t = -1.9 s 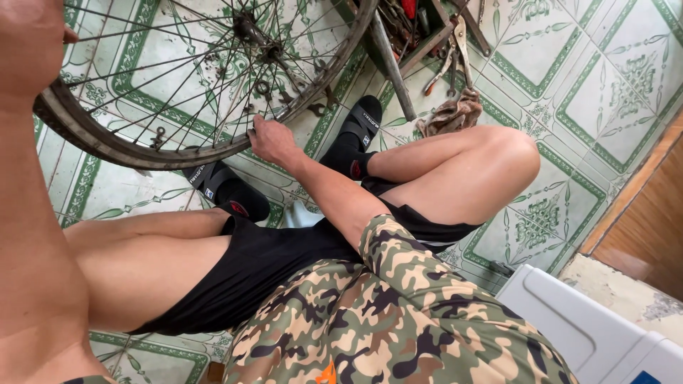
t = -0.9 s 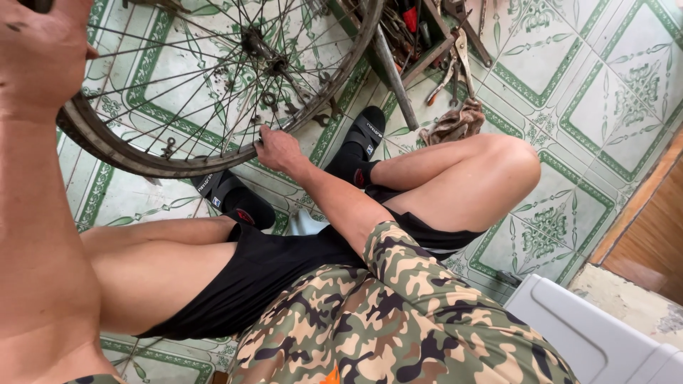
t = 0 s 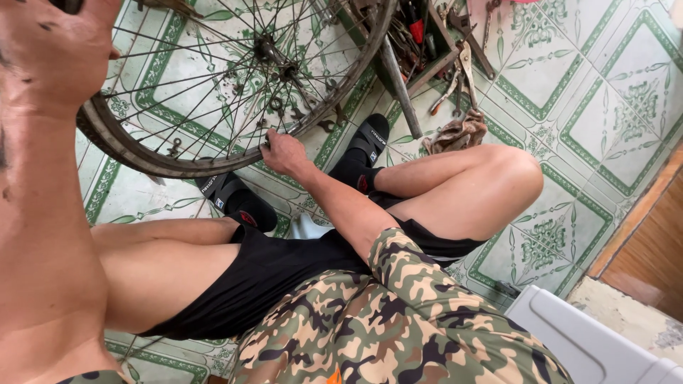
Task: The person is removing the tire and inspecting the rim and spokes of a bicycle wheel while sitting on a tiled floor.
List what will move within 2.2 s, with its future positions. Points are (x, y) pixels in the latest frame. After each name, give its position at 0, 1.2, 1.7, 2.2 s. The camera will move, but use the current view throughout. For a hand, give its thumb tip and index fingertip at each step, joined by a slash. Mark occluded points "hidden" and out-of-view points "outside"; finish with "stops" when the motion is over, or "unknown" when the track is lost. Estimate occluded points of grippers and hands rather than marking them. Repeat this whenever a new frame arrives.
left hand: (106, 3)/(107, 19) (88, 9)/(97, 27) outside/(107, 8) outside

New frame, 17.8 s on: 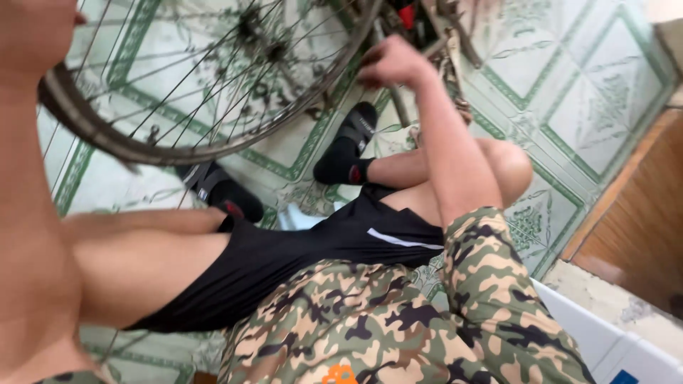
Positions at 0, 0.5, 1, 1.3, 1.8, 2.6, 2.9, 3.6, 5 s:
spoked bicycle wheel with tire: hidden hidden (289, 14) (278, 26) (226, 14) (217, 47) (218, 52) (217, 42) (238, 71)
right hand: (367, 74)/(365, 66) outside (476, 33)/(485, 15) outside outside outside outside outside (343, 26)/(366, 29)

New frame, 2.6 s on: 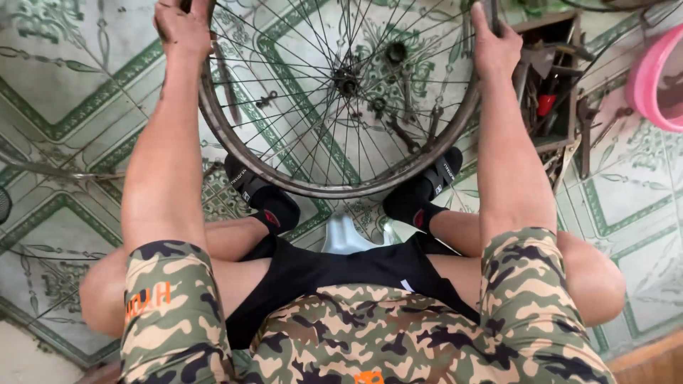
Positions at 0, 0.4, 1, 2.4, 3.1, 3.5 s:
spoked bicycle wheel with tire: (346, 80) (344, 83) (345, 74) (347, 101) (326, 74) (336, 89)
left hand: outside outside/(209, 9) (215, 1)/outside (227, 81)/(191, 89) (199, 77)/(166, 80) (203, 78)/(195, 83)
right hand: (473, 12)/(494, 24) (467, 20)/(492, 34) (469, 25)/(485, 31) (454, 99)/(470, 107) (444, 63)/(450, 66) (444, 64)/(450, 72)

